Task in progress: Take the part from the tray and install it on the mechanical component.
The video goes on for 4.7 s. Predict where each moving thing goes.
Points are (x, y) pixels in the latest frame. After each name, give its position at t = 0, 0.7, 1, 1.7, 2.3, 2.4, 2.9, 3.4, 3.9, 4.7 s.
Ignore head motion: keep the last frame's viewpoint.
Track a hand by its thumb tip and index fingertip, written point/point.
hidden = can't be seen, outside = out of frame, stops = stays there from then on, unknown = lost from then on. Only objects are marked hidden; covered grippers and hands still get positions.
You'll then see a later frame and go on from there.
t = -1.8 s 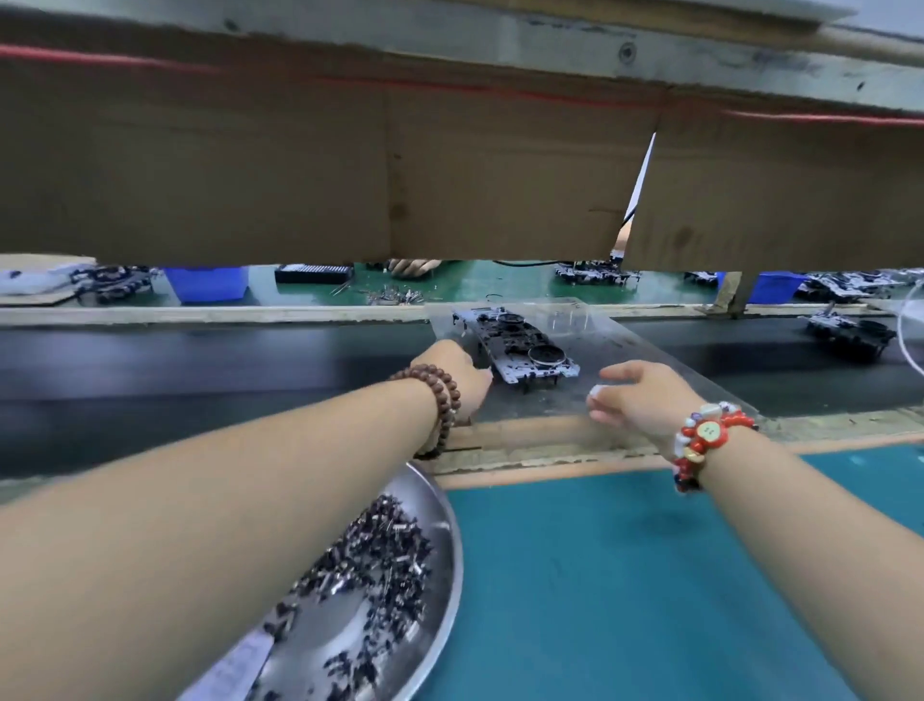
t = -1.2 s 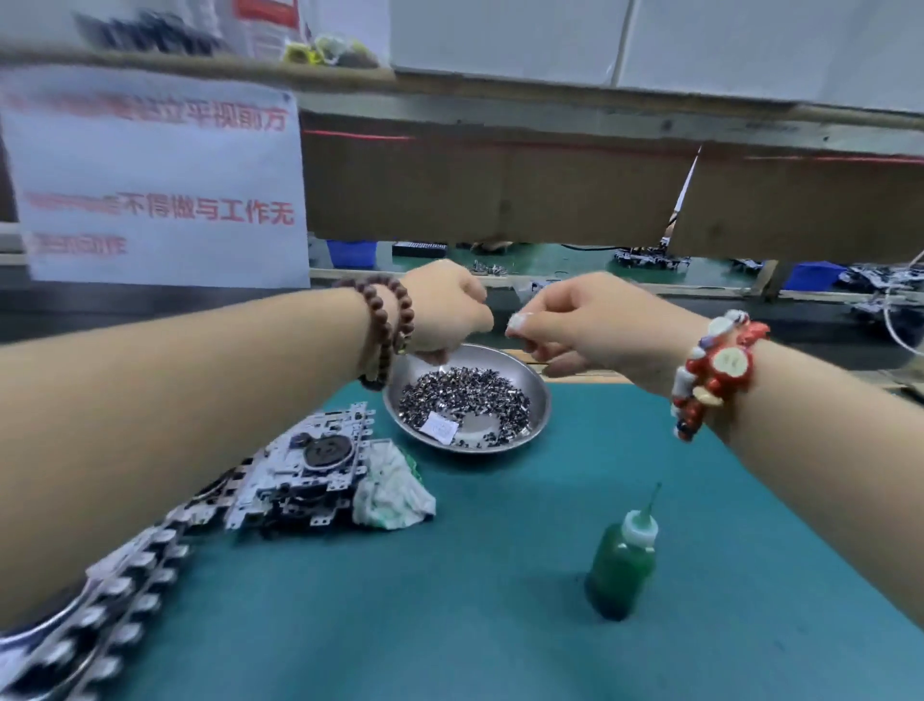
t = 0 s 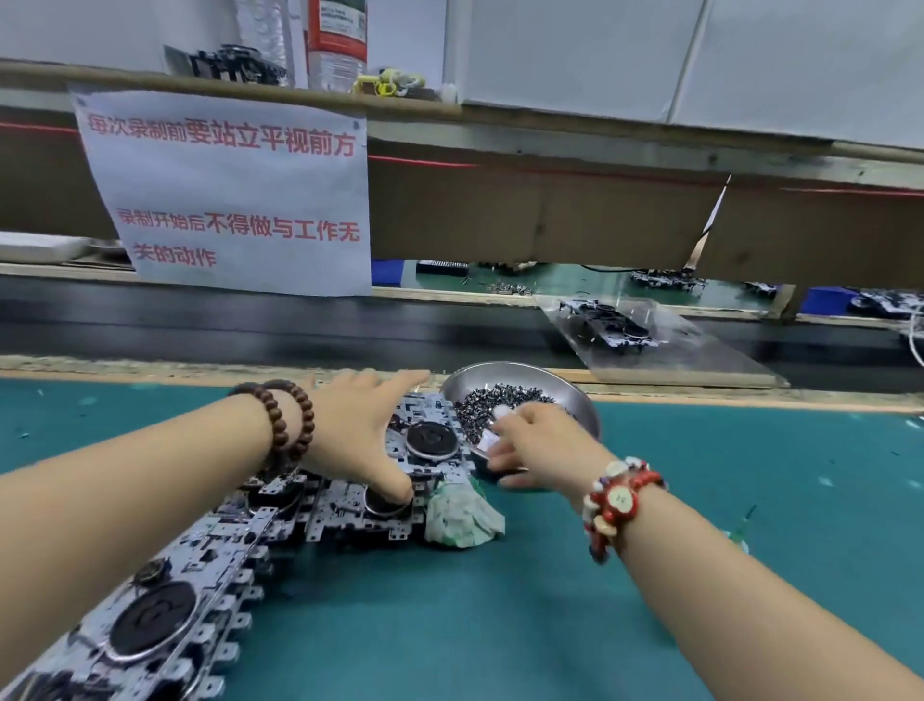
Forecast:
grey metal cassette mechanism with black flywheel: (409, 445) (530, 605) (528, 605) (526, 637) (526, 632) stops
tiny black and metal part: hidden hidden hidden (529, 527) (539, 531) (548, 531) (536, 549) (536, 546) (539, 550) hidden
left hand: (418, 493)/(440, 362) (555, 685)/(551, 512) (552, 693)/(537, 506) (560, 597)/(526, 492) (540, 520)/(541, 538) (535, 524)/(540, 537) (534, 530)/(543, 539) (538, 529)/(539, 543) (537, 532)/(534, 548) (540, 540)/(556, 553)

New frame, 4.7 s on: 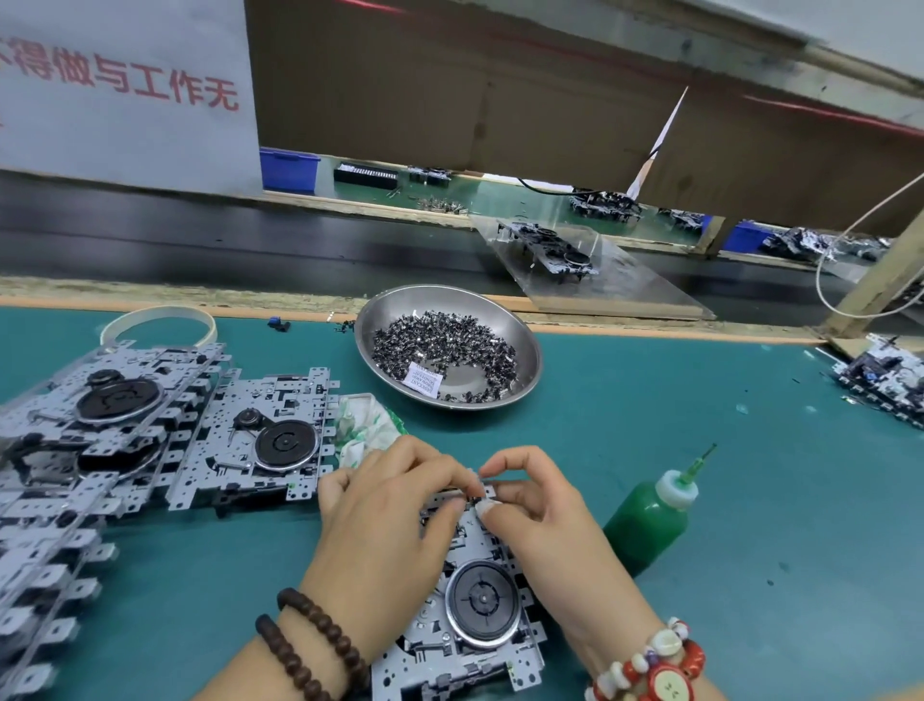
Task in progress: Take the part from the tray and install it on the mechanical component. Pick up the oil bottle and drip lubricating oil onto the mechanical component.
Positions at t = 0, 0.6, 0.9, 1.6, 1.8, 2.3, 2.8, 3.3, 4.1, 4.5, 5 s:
grey metal cassette mechanism with black flywheel: (461, 597) (454, 598) (456, 597) (458, 594) (459, 596) (464, 622) (472, 625) (479, 624) stops
green oil bottle with needle tip: (647, 525) (647, 525) (647, 525) (602, 501) (595, 496) (606, 449) (606, 469) (585, 486) stops
left hand: (475, 488)/(493, 504) (455, 547)/(473, 536) (451, 542)/(470, 536) (425, 464)/(457, 450) (443, 463)/(457, 476) (457, 482)/(446, 514) (454, 491)/(441, 528) stops
right hand: (475, 504)/(470, 473) (468, 501)/(473, 475) (474, 501)/(476, 473) (589, 519)/(573, 470) (584, 490)/(584, 443) (634, 419)/(589, 423) (605, 440)/(589, 458) (593, 466)/(568, 461) (589, 470)/(562, 455) (590, 470)/(562, 457) (592, 468)/(560, 463)

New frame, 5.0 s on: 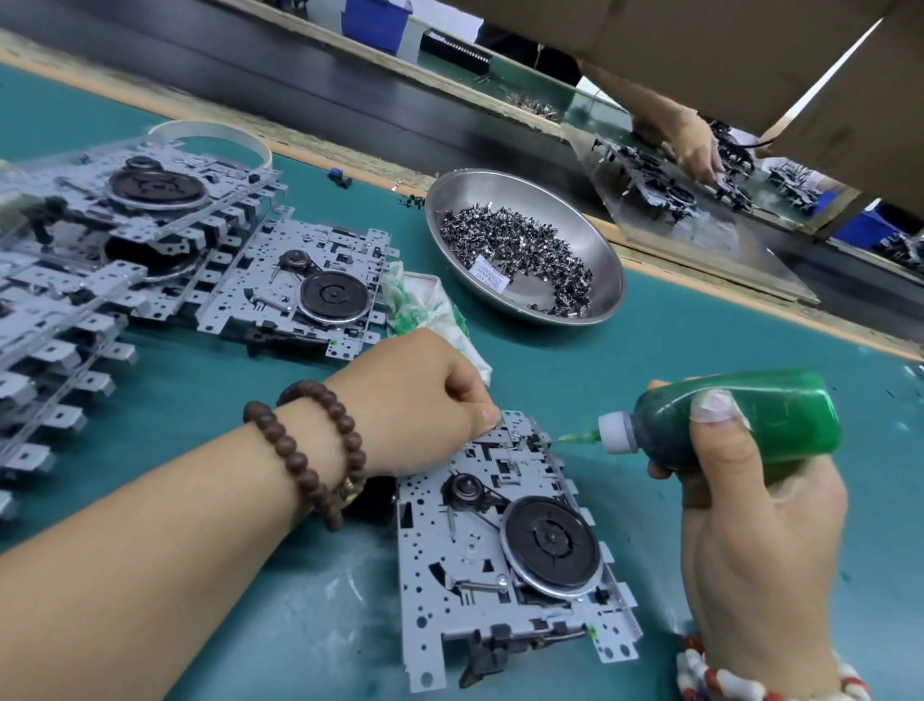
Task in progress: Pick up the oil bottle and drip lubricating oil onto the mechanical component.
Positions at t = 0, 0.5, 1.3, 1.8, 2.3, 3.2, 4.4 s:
green oil bottle with needle tip: (728, 421) (729, 421) (754, 416) (657, 426) (625, 440) stops
left hand: (507, 400)/(489, 432) (507, 401)/(492, 434) (508, 400)/(490, 432) (524, 395)/(509, 422) stops
right hand: (732, 402)/(676, 389) (734, 398)/(678, 386) (744, 383)/(715, 400) (699, 411)/(615, 403) (642, 438)/(569, 422) (644, 453)/(583, 420) (628, 454)/(585, 418)

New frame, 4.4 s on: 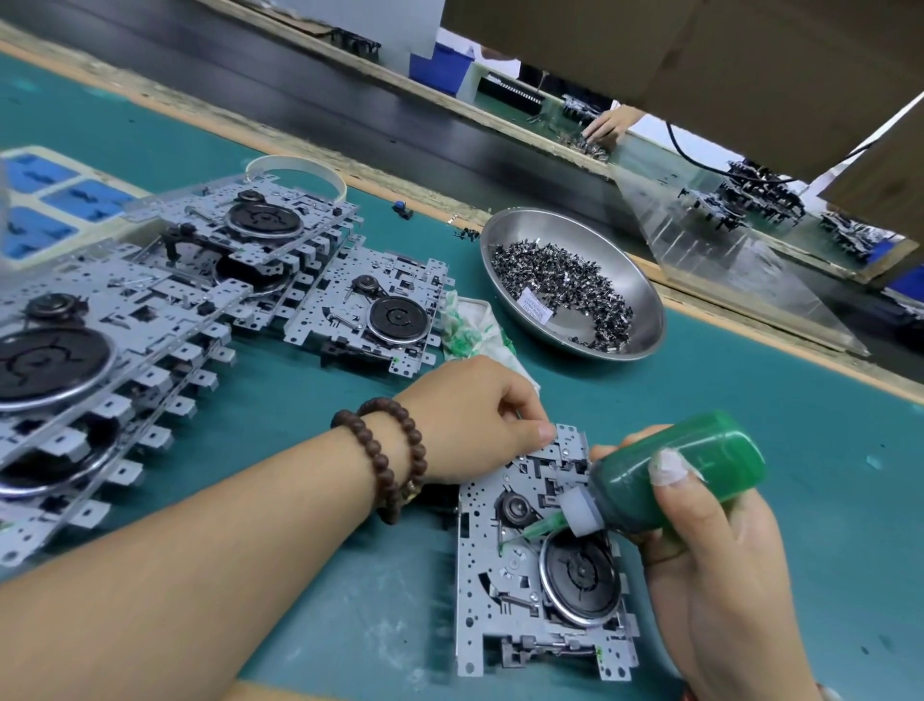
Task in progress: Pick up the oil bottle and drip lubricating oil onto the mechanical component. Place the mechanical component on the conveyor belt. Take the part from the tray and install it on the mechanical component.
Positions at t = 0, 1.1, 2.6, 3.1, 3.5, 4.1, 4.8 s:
grey metal cassette mechanism with black flywheel: (543, 555) (515, 528) (717, 252) (694, 219) (704, 218) stops
grey metal cassette mechanism with black flywheel: (371, 309) (371, 309) hidden hidden hidden (401, 322) (378, 313)
green oil bottle with needle tip: (668, 473) (741, 514) hidden hidden hidden (704, 552) (626, 447)
left hand: (563, 421)/(545, 444) (506, 507)/(480, 413) (754, 265)/(742, 248) (703, 206)/(688, 159) (679, 228)/(678, 203) (443, 395)/(473, 252) (394, 377)/(453, 226)
right hand: (666, 483)/(625, 449) (731, 542)/(688, 496) (762, 272)/(767, 257) (738, 227)/(759, 222) (740, 290)/(731, 284) (680, 646)/(684, 466) (564, 430)/(582, 409)

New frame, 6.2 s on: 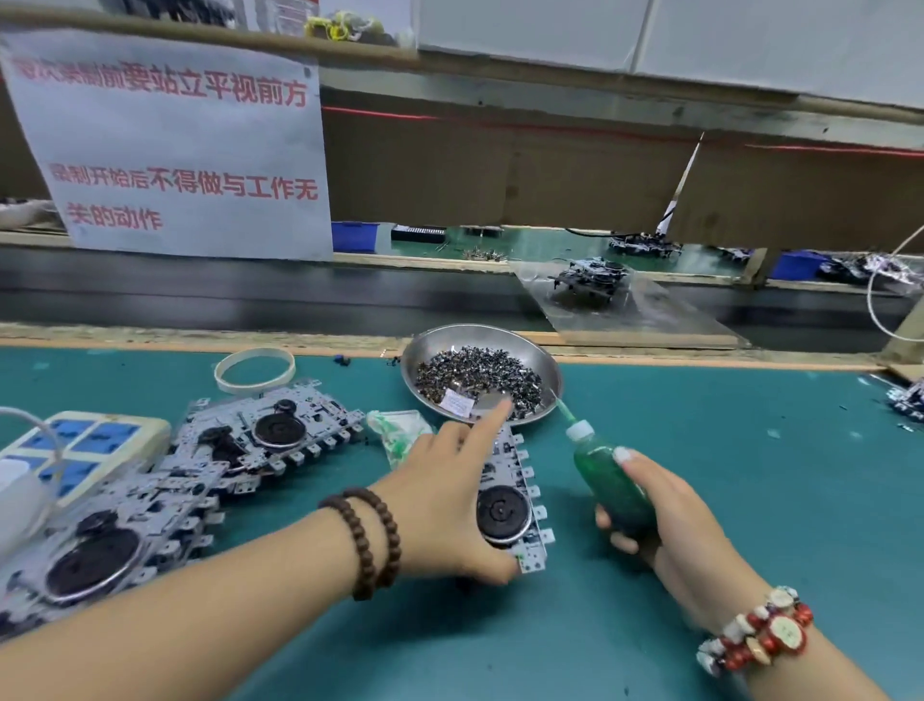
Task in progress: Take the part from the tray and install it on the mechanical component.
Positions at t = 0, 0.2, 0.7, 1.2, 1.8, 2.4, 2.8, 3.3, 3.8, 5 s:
grey metal cassette mechanism with black flywheel: (484, 503) (505, 530) (507, 535) (506, 538) (506, 541) (497, 542) (497, 546) (494, 549) (494, 557) (491, 557)
green oil bottle with needle tip: (614, 483) (659, 481) (622, 432) (579, 408) stops
tiny black and metal part: hidden hidden hidden hidden hidden hidden (508, 424) (527, 457) hidden (516, 468)
left hand: (516, 564)/(511, 387) (540, 581)/(526, 416) (563, 595)/(516, 434) (518, 462)/(520, 424) (517, 462)/(497, 420) (505, 463)/(491, 437) (508, 464)/(495, 441) (492, 446)/(497, 435) (482, 453)/(469, 475) (474, 445)/(469, 470)
right hand: (604, 448)/(591, 477) (658, 461)/(638, 465) (623, 435)/(608, 427) (611, 437)/(652, 395) (484, 408)/(482, 412) (480, 395)/(477, 393) (504, 434)/(504, 429) (525, 464)/(523, 462) (495, 441)/(473, 422) (509, 483)/(512, 471)

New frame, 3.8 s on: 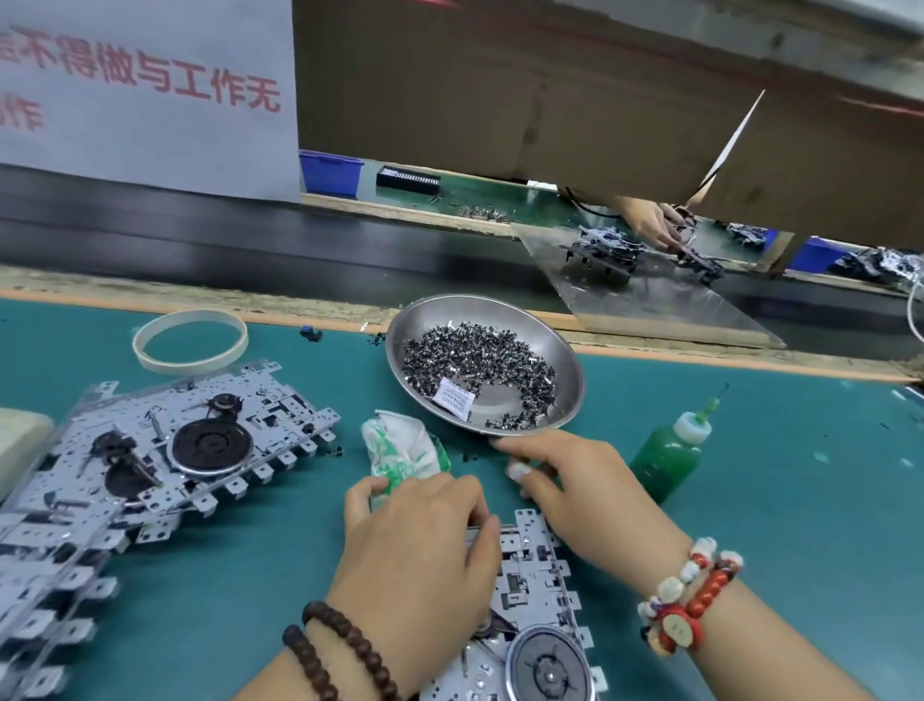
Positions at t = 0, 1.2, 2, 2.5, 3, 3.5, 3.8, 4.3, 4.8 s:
tiny black and metal part: hidden (547, 516) (539, 515) (543, 523) (538, 519) (532, 539) (535, 534) stops
left hand: (498, 486)/(480, 517) (486, 472)/(480, 511) (549, 498)/(534, 525) (552, 509)/(547, 534) (539, 496)/(531, 526) (537, 501)/(536, 527) (536, 502)/(535, 528) (534, 502)/(532, 526) (533, 507)/(524, 530)
right hand: (507, 458)/(479, 431) (533, 532)/(546, 525) (528, 524)/(524, 495) (535, 521)/(550, 525) (529, 525)/(533, 512) (525, 542)/(533, 553) (530, 536)/(535, 545) (525, 534)/(531, 542) (528, 538)/(528, 537)

